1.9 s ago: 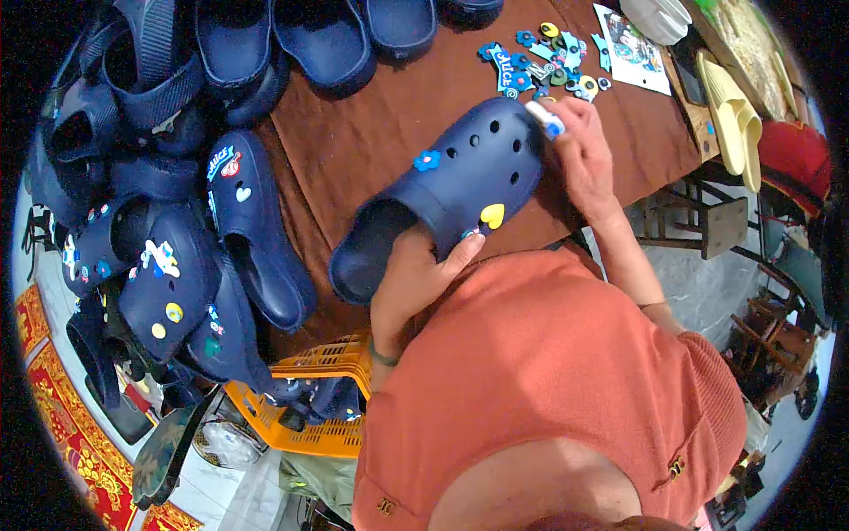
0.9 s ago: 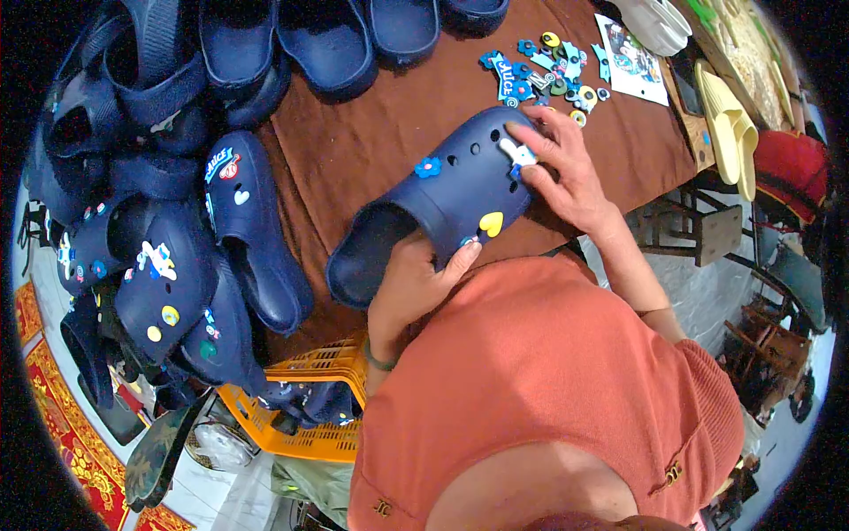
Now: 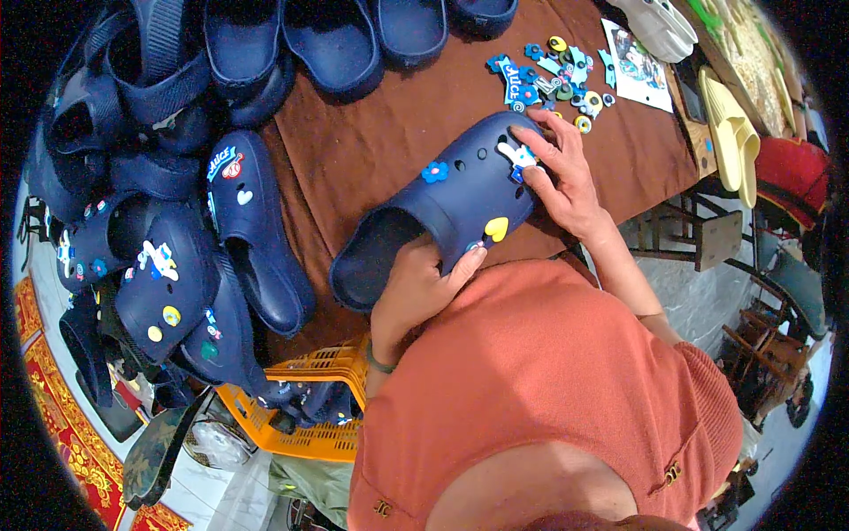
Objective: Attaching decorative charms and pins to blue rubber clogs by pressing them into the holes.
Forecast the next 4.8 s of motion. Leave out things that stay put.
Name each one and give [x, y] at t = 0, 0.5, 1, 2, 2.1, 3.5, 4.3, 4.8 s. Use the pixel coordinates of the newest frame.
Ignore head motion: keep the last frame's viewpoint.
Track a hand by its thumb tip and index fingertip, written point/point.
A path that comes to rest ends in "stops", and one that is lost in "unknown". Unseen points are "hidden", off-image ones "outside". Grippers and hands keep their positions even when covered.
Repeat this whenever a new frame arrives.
small grey and white charm: hidden hidden hidden hidden hidden [576, 127] [546, 148] [549, 144]
left hand: [480, 250]/[470, 232] [480, 248]/[471, 232] [482, 248]/[471, 233] [469, 243]/[458, 235] [464, 245]/[450, 237] [473, 245]/[460, 227] stops
right hand: [521, 172]/[516, 136] [520, 171]/[516, 144] [525, 167]/[524, 119] [520, 171]/[519, 129] [533, 175]/[540, 134] [574, 134]/[575, 118] [540, 158]/[538, 141] [538, 153]/[538, 138]

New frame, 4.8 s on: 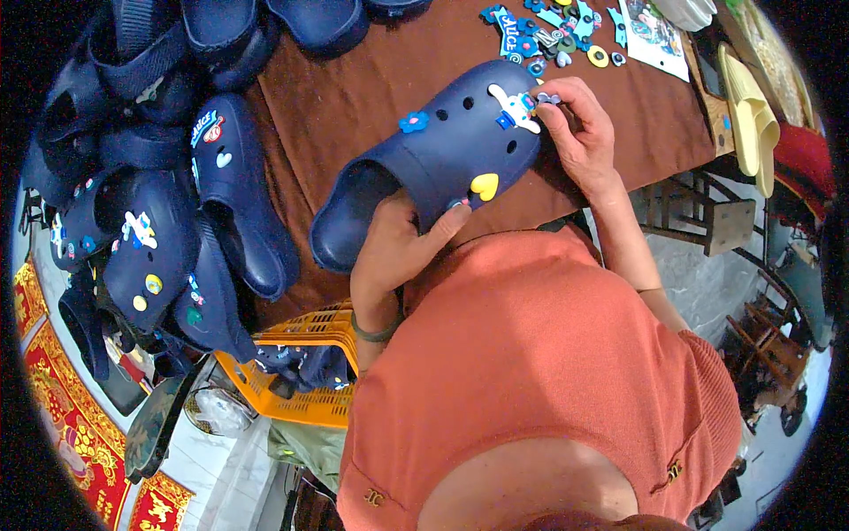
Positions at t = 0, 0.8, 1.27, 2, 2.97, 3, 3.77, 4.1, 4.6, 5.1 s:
navy blue rubber clog: [431, 159] [440, 154] [431, 145] [439, 138] [388, 127] [384, 127] [404, 105] [392, 89] [394, 107] [396, 93]
white bunny charm with blue hat: [515, 109] [531, 118] hidden hidden [491, 81] [490, 81] [471, 72] [489, 47] [487, 63] [471, 56]
small grey and white charm: [548, 98] [576, 81] [504, 98] [486, 98] hidden hidden [427, 55] [431, 52] [438, 49] [427, 41]
left hand: [463, 205]/[454, 184] [467, 209]/[461, 190] [401, 149]/[428, 131] [408, 78]/[434, 83] [383, 64]/[405, 59] [378, 59]/[401, 54] [340, 65]/[377, 56] [318, 40]/[349, 73] [321, 65]/[346, 105] [309, 58]/[338, 91]
right hand: [536, 108]/[536, 91] [563, 88]/[558, 68] [501, 110]/[503, 86] [497, 118]/[489, 91] [448, 62]/[441, 40] [445, 56]/[439, 32] [442, 212]/[451, 201] [453, 157]/[455, 151] [424, 200]/[407, 194] [539, 101]/[528, 96]

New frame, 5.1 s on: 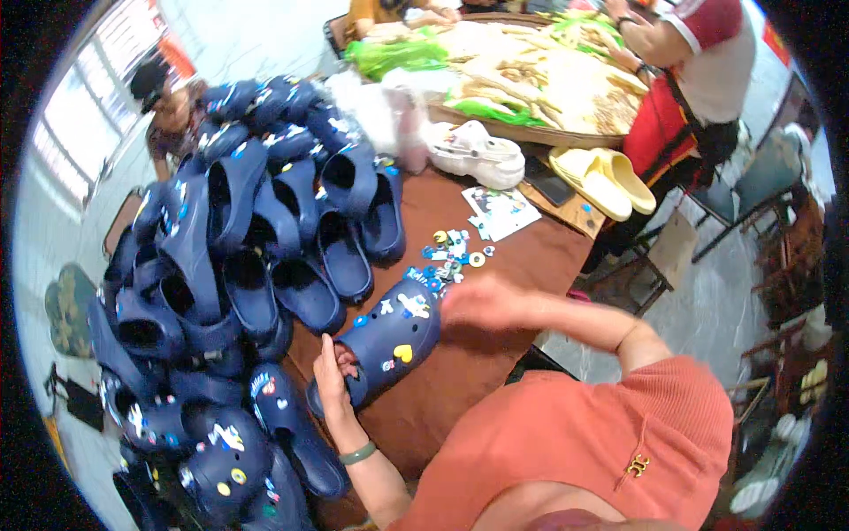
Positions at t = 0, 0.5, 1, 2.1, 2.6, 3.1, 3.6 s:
navy blue rubber clog: [381, 345] [379, 345] [393, 349] [410, 373] [421, 382] [420, 386] [359, 386]
white bunny charm with blue hat: [414, 305] [410, 309] [429, 305] [448, 321] [469, 331] [476, 334] [344, 319]
small grey and white charm: [386, 307] [382, 309] [401, 308] [425, 332] [449, 341] [391, 345] [321, 346]
left hand: [322, 334]/[346, 353] [317, 337]/[339, 359] [406, 357]/[409, 351] [427, 378]/[420, 364] [459, 395]/[438, 363] [463, 401]/[446, 368] [381, 428]/[353, 407]
right hand: [452, 314]/[447, 314] [477, 265]/[476, 268] [473, 307]/[472, 302] [402, 356]/[396, 359] [424, 367]/[393, 363] [429, 366]/[405, 352] [419, 284]/[419, 288]

